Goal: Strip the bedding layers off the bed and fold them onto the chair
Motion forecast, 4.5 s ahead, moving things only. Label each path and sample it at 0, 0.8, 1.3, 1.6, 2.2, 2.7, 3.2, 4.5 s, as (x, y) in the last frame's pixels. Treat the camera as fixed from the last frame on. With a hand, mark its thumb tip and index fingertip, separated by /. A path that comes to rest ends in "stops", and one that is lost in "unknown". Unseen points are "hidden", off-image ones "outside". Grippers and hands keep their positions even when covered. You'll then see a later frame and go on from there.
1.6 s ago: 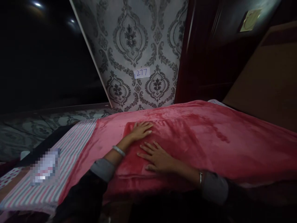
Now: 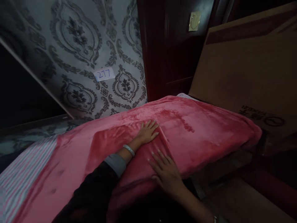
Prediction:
small pink plush blanket: (130, 158) (130, 158) (130, 158) (130, 158) (130, 158) (127, 158) (124, 162) (124, 168)
left hand: (158, 133)/(159, 125) (136, 139)/(138, 130) (126, 139)/(128, 129) (114, 146)/(115, 136) (101, 146)/(95, 138) (94, 157)/(92, 154) (93, 156)/(91, 156) (105, 136)/(104, 131)
right hand: (151, 175)/(147, 160) (134, 185)/(125, 171) (128, 192)/(118, 177) (100, 205)/(93, 187) (136, 182)/(129, 167) (163, 138)/(162, 133) (160, 140)/(157, 138) (175, 146)/(177, 146)

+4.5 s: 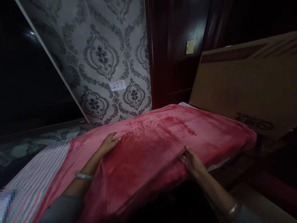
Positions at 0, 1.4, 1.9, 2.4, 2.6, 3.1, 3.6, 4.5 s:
small pink plush blanket: (139, 164) (159, 152) (160, 154) outside hidden outside outside outside
left hand: (121, 136)/(118, 133) (139, 134)/(140, 132) unknown
right hand: (182, 146)/(183, 147) (187, 140)/(184, 142) (190, 150)/(185, 143) unknown

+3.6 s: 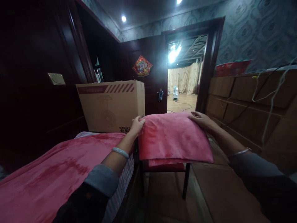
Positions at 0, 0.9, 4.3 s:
large pink plush blanket: (58, 177) (58, 177) outside
left hand: (146, 119)/(143, 113) (170, 128)/(164, 119) unknown
right hand: (186, 115)/(187, 111) (171, 120)/(170, 117) unknown

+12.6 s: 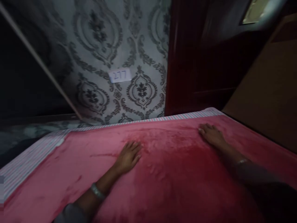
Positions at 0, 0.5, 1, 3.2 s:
large pink plush blanket: (160, 167) (160, 167) (160, 167) (148, 167)
left hand: (140, 155)/(143, 147) (103, 209)/(110, 191) (100, 202)/(102, 203) outside

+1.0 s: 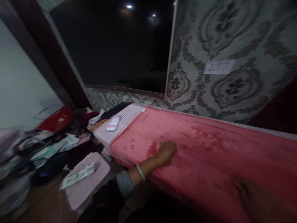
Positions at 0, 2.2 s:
left hand: (174, 153)/(175, 154) (126, 140)/(126, 141)

